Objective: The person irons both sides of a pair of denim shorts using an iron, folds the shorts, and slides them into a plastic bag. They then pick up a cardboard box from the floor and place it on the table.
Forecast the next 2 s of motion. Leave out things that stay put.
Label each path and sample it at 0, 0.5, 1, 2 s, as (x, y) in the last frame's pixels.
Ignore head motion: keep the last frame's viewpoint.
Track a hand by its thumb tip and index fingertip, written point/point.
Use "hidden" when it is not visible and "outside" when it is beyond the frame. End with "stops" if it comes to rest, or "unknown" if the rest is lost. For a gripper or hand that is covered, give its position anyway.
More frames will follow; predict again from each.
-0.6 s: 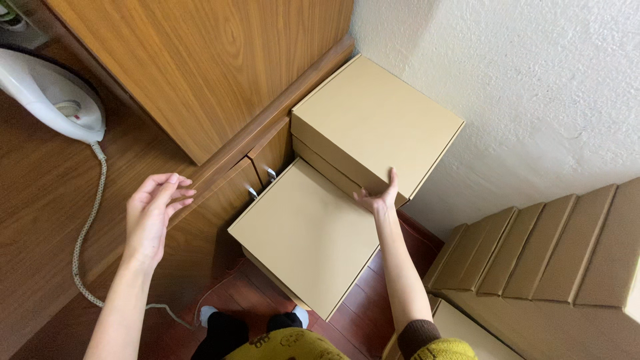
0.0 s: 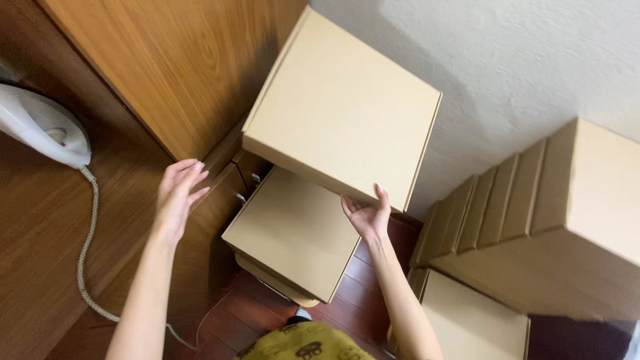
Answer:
flat brown cardboard box: (343, 115) (143, 123) (16, 159) (57, 141)
left hand: (199, 164)/(193, 159) (42, 282)/(45, 241) outside outside/(21, 234)
right hand: (381, 184)/(361, 190) (246, 209)/(232, 199) (194, 220)/(186, 206) (146, 130)/(186, 139)

